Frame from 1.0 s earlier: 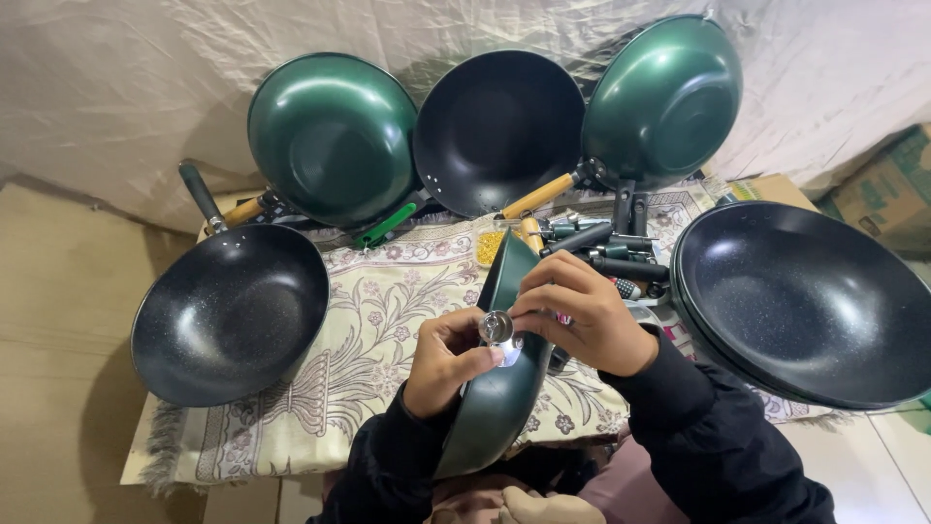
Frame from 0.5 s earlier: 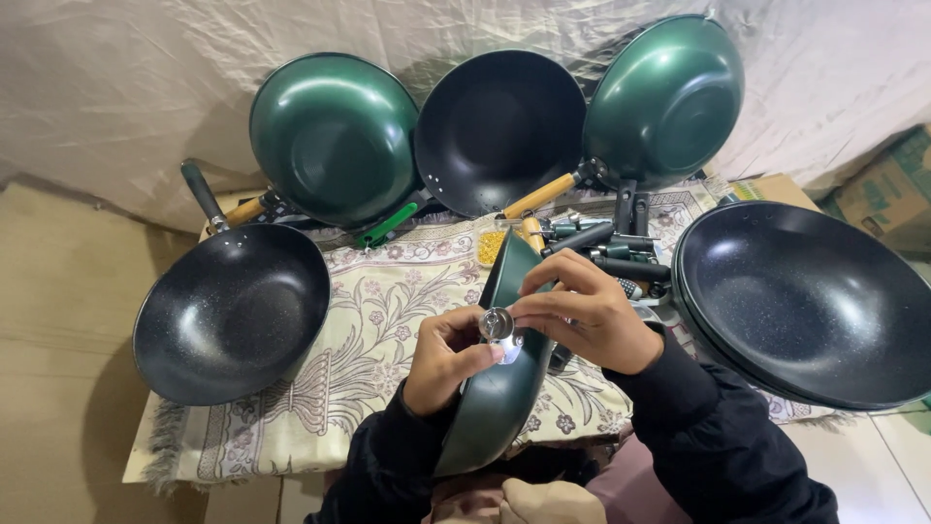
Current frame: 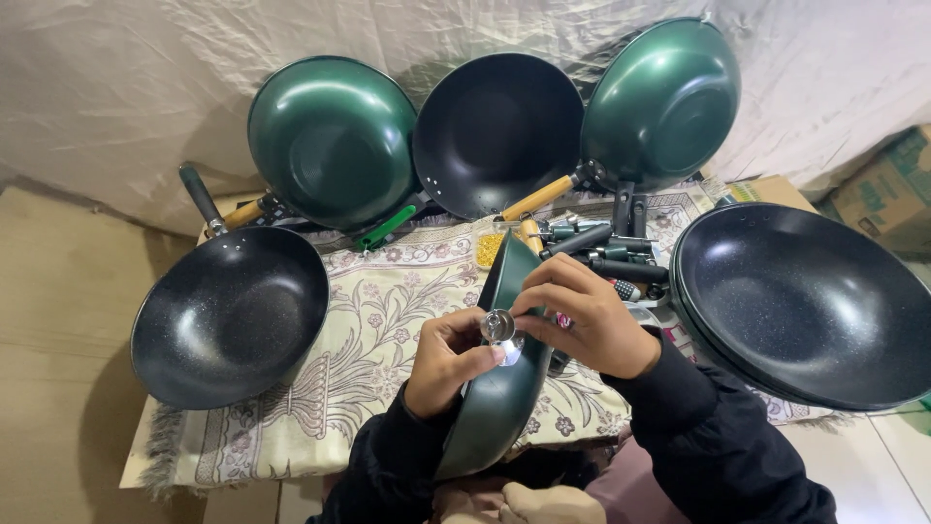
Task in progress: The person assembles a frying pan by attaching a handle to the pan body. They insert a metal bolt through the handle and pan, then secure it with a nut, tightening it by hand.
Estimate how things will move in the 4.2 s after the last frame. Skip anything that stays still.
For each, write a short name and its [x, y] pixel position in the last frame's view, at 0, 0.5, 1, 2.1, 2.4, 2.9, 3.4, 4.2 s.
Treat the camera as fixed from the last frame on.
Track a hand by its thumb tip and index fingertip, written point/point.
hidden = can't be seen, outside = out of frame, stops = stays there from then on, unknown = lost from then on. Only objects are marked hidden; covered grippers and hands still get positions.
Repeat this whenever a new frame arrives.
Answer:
green pan body: [498, 365] [498, 365] [498, 366] [492, 366] [493, 366] [495, 364] [505, 358] [487, 341]
shiny metal handle socket: [499, 329] [496, 328] [498, 333] [490, 329] [494, 328] [496, 327] [520, 327] [580, 347]
left hand: [507, 355]/[500, 352] [504, 356]/[495, 353] [507, 356]/[496, 353] [500, 354]/[493, 349] [503, 352]/[496, 350] [505, 351]/[498, 351] [525, 348]/[521, 340] [569, 362]/[561, 345]
right hand: [515, 316]/[513, 309] [517, 308]/[508, 303] [513, 311]/[509, 315] [505, 308]/[496, 313] [506, 309]/[496, 311] [509, 309]/[501, 311] [532, 311]/[528, 311] [556, 328]/[559, 322]

